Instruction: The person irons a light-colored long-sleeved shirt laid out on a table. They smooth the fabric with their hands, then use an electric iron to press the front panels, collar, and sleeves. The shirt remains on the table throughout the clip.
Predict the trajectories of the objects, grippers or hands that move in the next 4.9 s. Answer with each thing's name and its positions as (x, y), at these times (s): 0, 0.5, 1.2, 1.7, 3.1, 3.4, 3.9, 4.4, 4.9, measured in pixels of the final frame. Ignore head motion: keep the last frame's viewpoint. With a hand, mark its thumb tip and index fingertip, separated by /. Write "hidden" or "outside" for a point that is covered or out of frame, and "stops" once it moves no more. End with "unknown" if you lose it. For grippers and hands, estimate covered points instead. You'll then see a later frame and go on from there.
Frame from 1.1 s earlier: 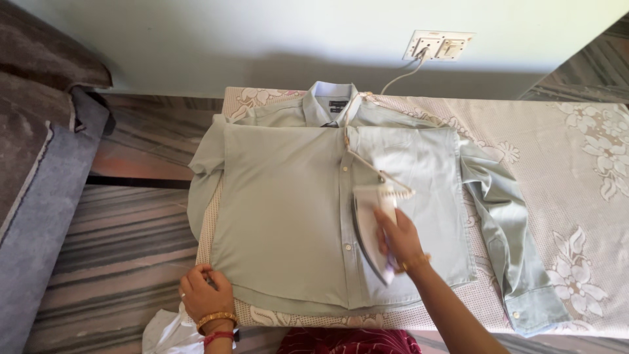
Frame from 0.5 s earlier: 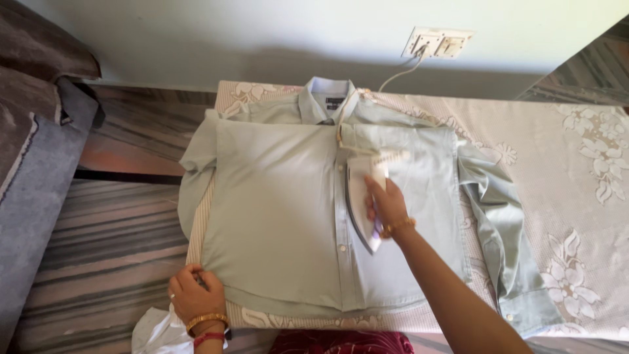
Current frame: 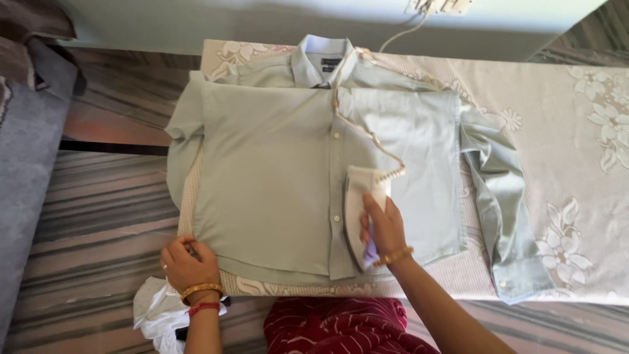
white electric iron: (366, 214) (368, 228) (421, 230) (425, 167) (391, 206) (388, 169) (463, 230) (509, 228) (606, 141)
left hand: (194, 245)/(191, 241) (196, 243)/(193, 239) (200, 242)/(197, 240) (233, 230)/(222, 219) (343, 219)/(333, 189) (344, 218)/(334, 188) (347, 218)/(337, 189) (372, 227)/(361, 188) (423, 205)/(417, 167)
right hand: (366, 194)/(366, 205) (368, 209)/(367, 217) (427, 211)/(429, 228) (429, 142)/(431, 152) (389, 188)/(385, 193) (383, 150)/(388, 160) (470, 210)/(467, 222) (522, 212)/(521, 206) (564, 146)/(563, 140)

